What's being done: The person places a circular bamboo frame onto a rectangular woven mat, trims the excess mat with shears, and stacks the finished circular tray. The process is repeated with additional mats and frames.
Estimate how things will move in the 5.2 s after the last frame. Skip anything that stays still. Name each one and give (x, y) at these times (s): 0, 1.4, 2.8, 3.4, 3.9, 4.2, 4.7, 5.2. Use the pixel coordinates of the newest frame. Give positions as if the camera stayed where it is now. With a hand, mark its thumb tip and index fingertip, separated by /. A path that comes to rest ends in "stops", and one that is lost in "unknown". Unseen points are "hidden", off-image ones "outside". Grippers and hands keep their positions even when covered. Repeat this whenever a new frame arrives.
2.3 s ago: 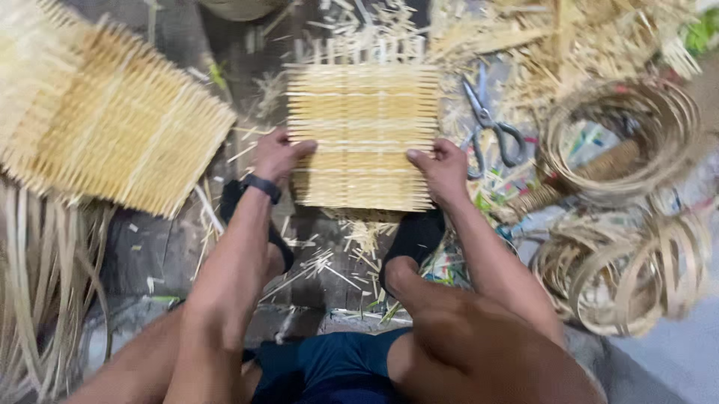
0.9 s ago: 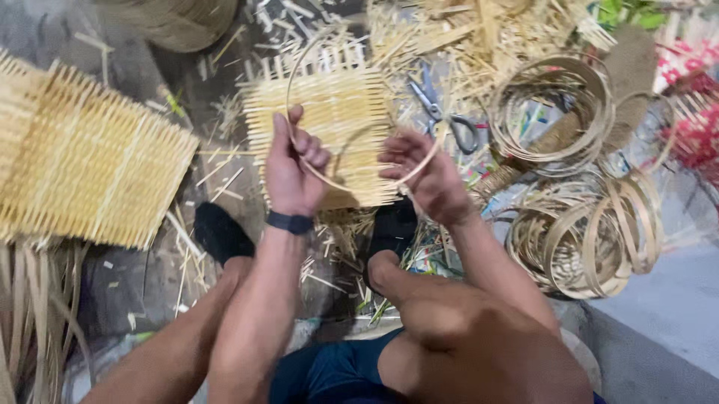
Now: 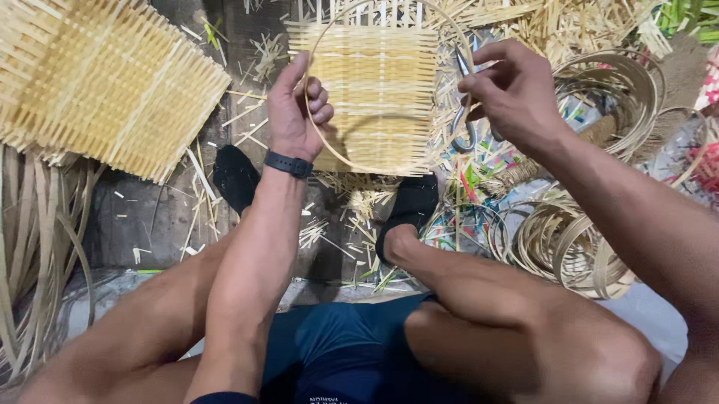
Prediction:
woven bamboo mat: (365, 99) (365, 99) (379, 114) (367, 120) (372, 122) (370, 124) (360, 124) (366, 109)
thin bamboo hoop: (388, 82) (362, 110) (375, 113) (369, 111) (374, 117) (372, 119) (360, 118) (368, 111)
left hand: (299, 60)/(306, 70) (303, 109)/(293, 101) (366, 40)/(361, 46) (369, 42)/(357, 58) (372, 46)/(356, 64) (364, 53)/(356, 61) (313, 82)/(310, 90) (369, 62)/(352, 35)
right hand: (469, 81)/(474, 63) (418, 99)/(424, 94) (333, 171)/(335, 126) (387, 50)/(386, 61) (397, 44)/(398, 68) (376, 34)/(365, 54) (316, 56)/(338, 61) (457, 58)/(468, 41)

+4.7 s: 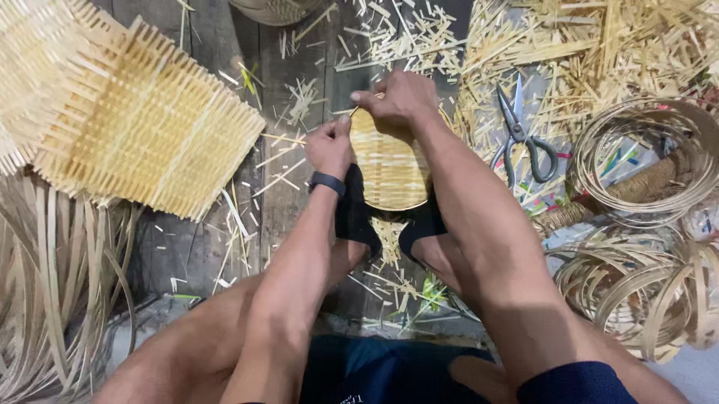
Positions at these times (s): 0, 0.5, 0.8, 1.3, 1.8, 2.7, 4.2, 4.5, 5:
woven bamboo mat: (392, 154) (400, 148) (445, 136) (396, 150) (410, 155) (411, 162) (414, 172) stops
thin bamboo hoop: (392, 154) (400, 148) (445, 135) (396, 153) (410, 156) (410, 164) (414, 172) stops
round wooden mold with block handle: hidden hidden (432, 158) (394, 153) (414, 152) (417, 164) (422, 173) (421, 174) (420, 180)
metal shears: (518, 134) (518, 134) (518, 134) (517, 139) (537, 176) (485, 164) (473, 147) stops
left hand: (347, 118)/(344, 125) (403, 102)/(386, 76) (422, 145)/(431, 125) (387, 180)/(368, 150) (436, 174)/(406, 117) (427, 190)/(414, 126) (418, 196)/(424, 137) (409, 194)/(433, 138) (403, 202)/(442, 154)
right hand: (351, 99)/(372, 101) (493, 104)/(506, 85) (588, 188)/(597, 186) (505, 182)/(531, 160) (510, 193)/(522, 197) (489, 186)/(510, 174) (482, 164)/(507, 151) (499, 166)/(511, 153) (488, 167)/(509, 152)

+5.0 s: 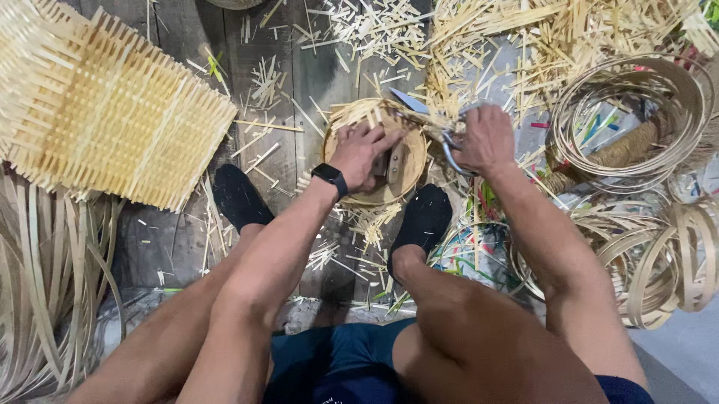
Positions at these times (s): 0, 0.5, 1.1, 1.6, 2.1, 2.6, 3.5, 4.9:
round wooden mold with block handle: (381, 157) (376, 152) (374, 157) (375, 144) (373, 148) (367, 152) (371, 163) (363, 136)
metal shears: (439, 123) (429, 124) (428, 125) (435, 123) (440, 124) (440, 127) (502, 115) (502, 115)
left hand: (366, 180)/(400, 129) (392, 181)/(357, 119) (369, 190)/(380, 118) (380, 178)/(372, 114) (395, 174)/(366, 114) (390, 183)/(389, 131) (371, 117)/(359, 111) (321, 157)/(324, 146)
right hand: (454, 142)/(474, 125) (446, 145)/(462, 121) (444, 142)/(461, 137) (452, 141)/(468, 127) (458, 138)/(473, 125) (456, 149)/(475, 121) (459, 150)/(474, 137) (410, 172)/(407, 178)

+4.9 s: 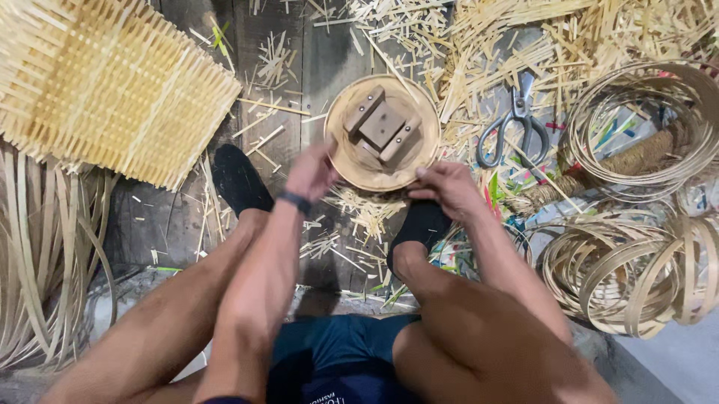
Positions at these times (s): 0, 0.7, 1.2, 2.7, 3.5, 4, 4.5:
woven bamboo mat: (382, 132) (391, 115) (417, 114) (380, 147) (402, 162) (405, 162) (411, 157)
thin bamboo hoop: (382, 132) (391, 115) (417, 114) (380, 147) (402, 162) (405, 162) (411, 157)
round wooden mold with block handle: (382, 128) (404, 135) (439, 138) (469, 198) stops
metal shears: (520, 112) (520, 112) (520, 112) (524, 111) (519, 153) (494, 159) (536, 137)
left hand: (331, 145)/(335, 133) (349, 157)/(349, 139) (399, 125)/(395, 102) (335, 79)/(328, 117) (379, 93)/(363, 128) (385, 93)/(362, 129) (397, 90)/(383, 102)
right hand: (423, 168)/(420, 173) (407, 166)/(448, 124) (414, 150)/(444, 125) (484, 146)/(518, 134) (501, 185)/(514, 176) (504, 185)/(520, 174) (513, 172)/(537, 163)

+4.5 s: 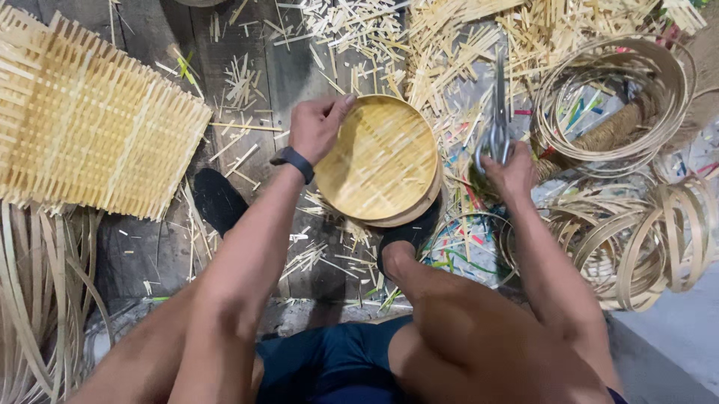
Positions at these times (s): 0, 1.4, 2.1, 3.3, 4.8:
woven bamboo mat: (375, 158) outside outside hidden hidden
thin bamboo hoop: (375, 158) outside outside hidden hidden
round wooden mold with block handle: (413, 209) (377, 145) (370, 144) (330, 101) hidden
metal shears: (499, 123) (497, 91) stops
woven bamboo mat: (104, 121) (104, 121) (104, 121) (46, 114) (359, 106)
left hand: (350, 95)/(341, 109) outside outside (159, 161)/(114, 118) (351, 176)/(349, 152)
right hand: (483, 161)/(506, 149) (441, 148)/(429, 155) (413, 147)/(405, 144) (393, 137)/(385, 144) (408, 111)/(410, 97)

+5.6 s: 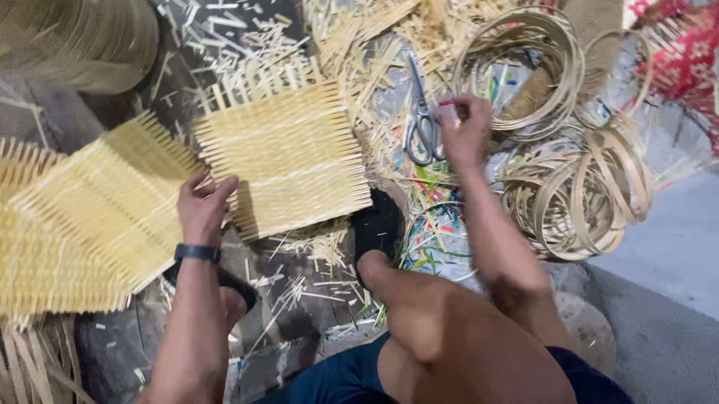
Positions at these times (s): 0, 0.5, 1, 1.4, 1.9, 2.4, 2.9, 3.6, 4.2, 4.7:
thin bamboo hoop: hidden hidden (552, 83) (361, 113) (327, 165) (303, 147) (292, 161) (294, 152) (307, 149) (307, 161)
left hand: (234, 183)/(206, 177) (194, 191)/(164, 184) (190, 186)/(155, 179) (291, 157)/(310, 137) (227, 150)/(248, 174) (205, 157)/(224, 152) (241, 178)/(230, 170) (245, 169)/(238, 167) (256, 167)/(249, 164) (244, 160)/(241, 157)
right hand: (439, 115)/(456, 105) (478, 123)/(476, 114) (502, 119)/(519, 121) (362, 192)/(366, 181) (404, 123)/(396, 147) (369, 132)/(374, 118) (337, 135)/(339, 128) (339, 129)/(343, 122) (350, 130)/(352, 125) (333, 146)/(341, 123)

